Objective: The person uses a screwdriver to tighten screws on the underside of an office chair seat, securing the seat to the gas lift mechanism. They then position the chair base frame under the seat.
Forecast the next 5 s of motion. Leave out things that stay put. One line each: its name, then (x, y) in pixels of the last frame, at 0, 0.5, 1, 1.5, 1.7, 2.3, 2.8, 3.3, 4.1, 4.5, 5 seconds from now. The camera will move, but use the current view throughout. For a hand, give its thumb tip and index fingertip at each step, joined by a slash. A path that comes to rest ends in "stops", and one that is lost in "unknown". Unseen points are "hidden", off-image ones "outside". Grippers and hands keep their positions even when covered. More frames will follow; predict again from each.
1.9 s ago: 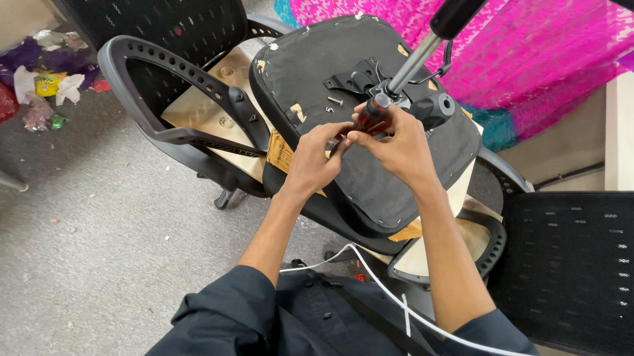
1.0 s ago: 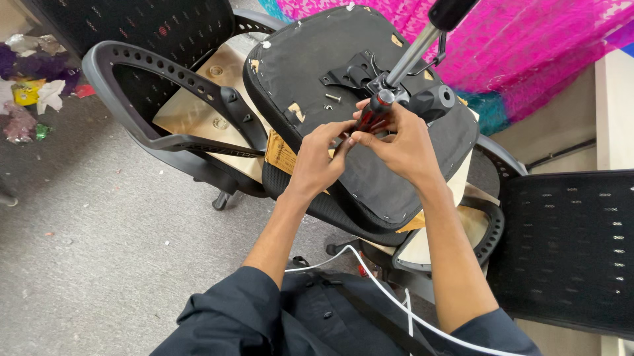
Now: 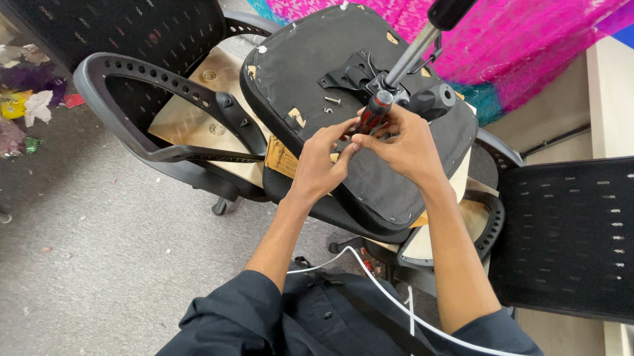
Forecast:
red and black screwdriver: (371, 117) (371, 121) (373, 125) (374, 127) (375, 127) (373, 126) (373, 133) stops
left hand: (355, 147)/(355, 120) (355, 152)/(354, 125) (356, 154)/(355, 131) (353, 151)/(354, 131) (353, 146)/(355, 129) (353, 151)/(358, 133) (352, 150)/(354, 134) (353, 153)/(354, 129) (355, 155)/(357, 136) (355, 159)/(360, 130) (352, 155)/(362, 132)
right hand: (355, 141)/(363, 115) (353, 145)/(368, 125) (351, 145)/(368, 126) (350, 145)/(370, 124) (349, 144)/(364, 123) (350, 143)/(366, 126) (348, 148)/(370, 133) (356, 153)/(384, 138) (347, 149)/(378, 145) (355, 145)/(367, 129) (358, 146)/(363, 126)

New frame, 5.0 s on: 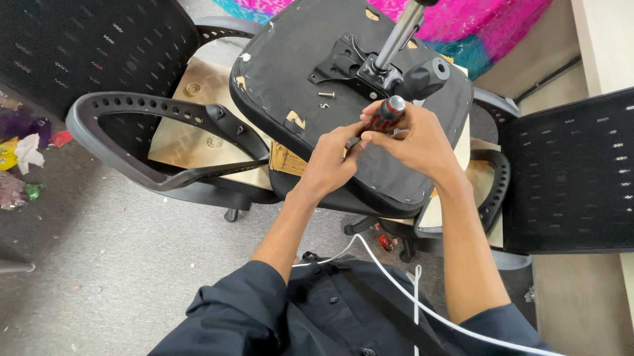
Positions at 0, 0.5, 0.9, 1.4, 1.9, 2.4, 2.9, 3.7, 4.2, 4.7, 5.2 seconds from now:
left hand: (363, 145)/(368, 120) (367, 143)/(366, 124) (362, 143)/(367, 120) (367, 149)/(367, 126) (367, 149)/(361, 127) (371, 150)/(367, 122) (367, 146)/(366, 127) stops
right hand: (370, 136)/(370, 115) (359, 140)/(382, 127) (368, 141)/(380, 116) (367, 146)/(373, 118) (358, 144)/(378, 127) (367, 142)/(383, 124) (371, 138)/(371, 118) (366, 142)/(369, 122) (368, 140)/(371, 115) (361, 144)/(390, 129) (363, 144)/(383, 130)

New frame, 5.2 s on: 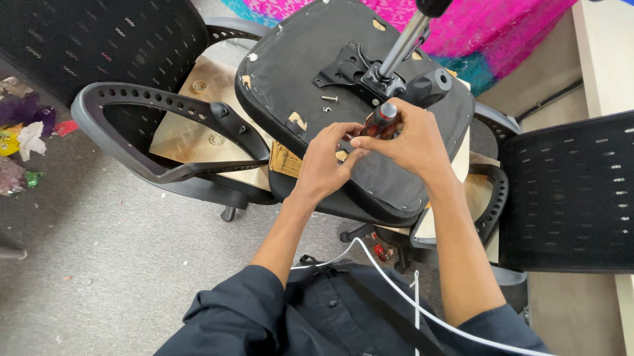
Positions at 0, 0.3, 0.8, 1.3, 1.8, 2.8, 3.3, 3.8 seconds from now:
left hand: (363, 153)/(359, 128) (360, 148)/(361, 125) (360, 150)/(358, 128) (360, 148)/(359, 125) (354, 147)/(362, 123) (351, 149)/(362, 127) (339, 170)/(343, 147) (343, 173)/(337, 141)
right hand: (358, 143)/(378, 130) (358, 142)/(365, 121) (353, 141)/(378, 129) (355, 140)/(374, 127) (361, 143)/(364, 119) (358, 140)/(377, 128) (363, 141)/(379, 124) (370, 133)/(384, 132)

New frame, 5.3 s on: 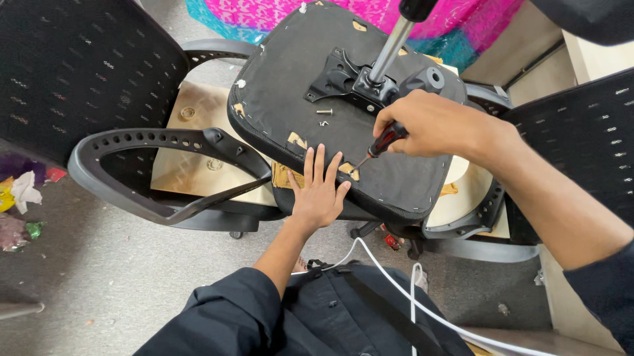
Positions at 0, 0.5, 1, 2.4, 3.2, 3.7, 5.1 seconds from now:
left hand: (347, 185)/(338, 154) (348, 185)/(339, 154) (349, 184)/(339, 152) (362, 167)/(358, 165) (362, 172)/(358, 165) (361, 172)/(360, 165) (362, 171)/(367, 160)
right hand: (390, 150)/(378, 135) (374, 135)/(396, 144) (386, 148)/(373, 122) (366, 125)/(384, 120) (365, 145)/(390, 144) (363, 133)/(387, 128) (384, 147)/(390, 137)

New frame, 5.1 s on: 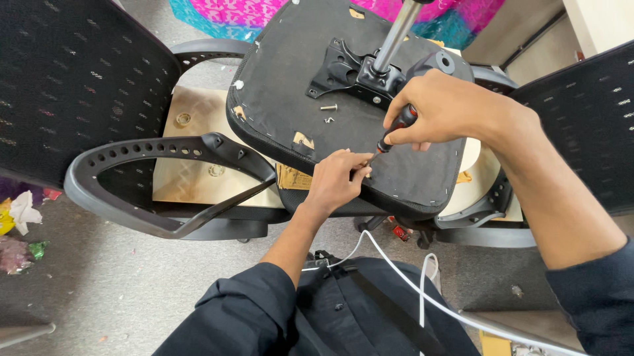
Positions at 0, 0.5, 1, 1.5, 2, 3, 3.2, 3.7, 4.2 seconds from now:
red and black screwdriver: (392, 133) (388, 139) (387, 139) (384, 144) (387, 137) (386, 141) (388, 140) stops
silver bolt: (329, 107) (329, 107) (329, 107) (329, 107) (329, 107) (329, 107) (323, 104) (317, 99) (290, 129)
left hand: (369, 168)/(373, 156) (370, 169)/(362, 167) (368, 166)/(365, 163) (365, 169)/(365, 166) (367, 166)/(370, 159) (329, 129)/(337, 113) (331, 120)/(334, 104) (320, 100)/(316, 93) (296, 125)/(295, 114)
right hand: (392, 142)/(397, 131) (382, 129)/(404, 131) (386, 150)/(384, 131) (383, 133)/(400, 142) (383, 144)/(388, 133) (387, 128)/(396, 137) (388, 129)/(398, 137) (388, 132)/(398, 137) (393, 159)/(392, 136)

